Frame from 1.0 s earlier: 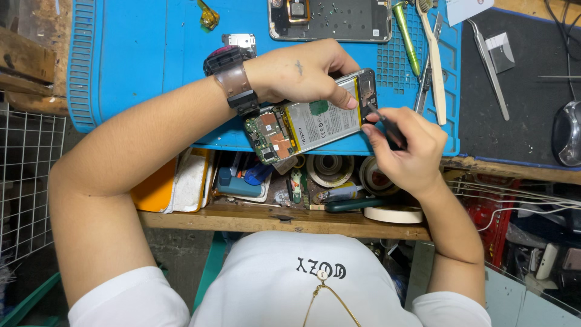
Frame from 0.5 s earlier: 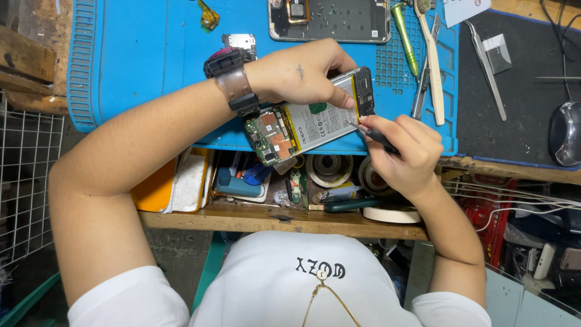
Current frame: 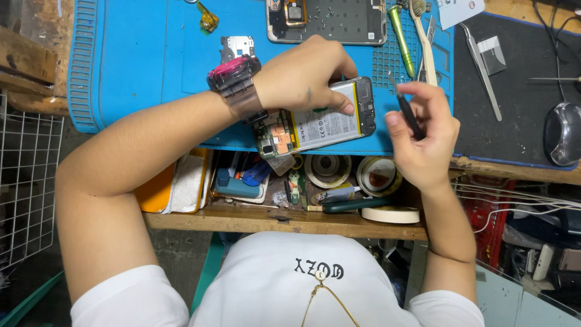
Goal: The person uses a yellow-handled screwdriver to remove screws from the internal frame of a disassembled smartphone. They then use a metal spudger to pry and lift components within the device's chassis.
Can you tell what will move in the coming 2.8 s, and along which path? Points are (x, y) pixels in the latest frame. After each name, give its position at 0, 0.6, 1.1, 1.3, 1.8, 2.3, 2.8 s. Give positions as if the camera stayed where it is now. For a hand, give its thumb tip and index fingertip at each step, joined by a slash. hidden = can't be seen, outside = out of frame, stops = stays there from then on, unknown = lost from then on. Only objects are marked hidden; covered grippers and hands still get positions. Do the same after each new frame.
disassembled smartphone with exposed battery: (315, 119) (328, 119) (318, 121) stops
black and yellow screwdriver: (407, 111) (469, 82) (418, 79) (393, 80) hidden hidden hidden
left hand: (349, 114)/(355, 83) (325, 150)/(387, 85) (281, 152)/(293, 85) (270, 157)/(277, 76) (274, 146)/(272, 46) (274, 148)/(270, 51) (274, 151)/(272, 51)
right hand: (389, 110)/(404, 93) (443, 106)/(470, 66) (399, 98)/(418, 72) (383, 98)/(394, 76) (310, 92)/(303, 85) (311, 98)/(304, 86) (303, 102)/(303, 89)

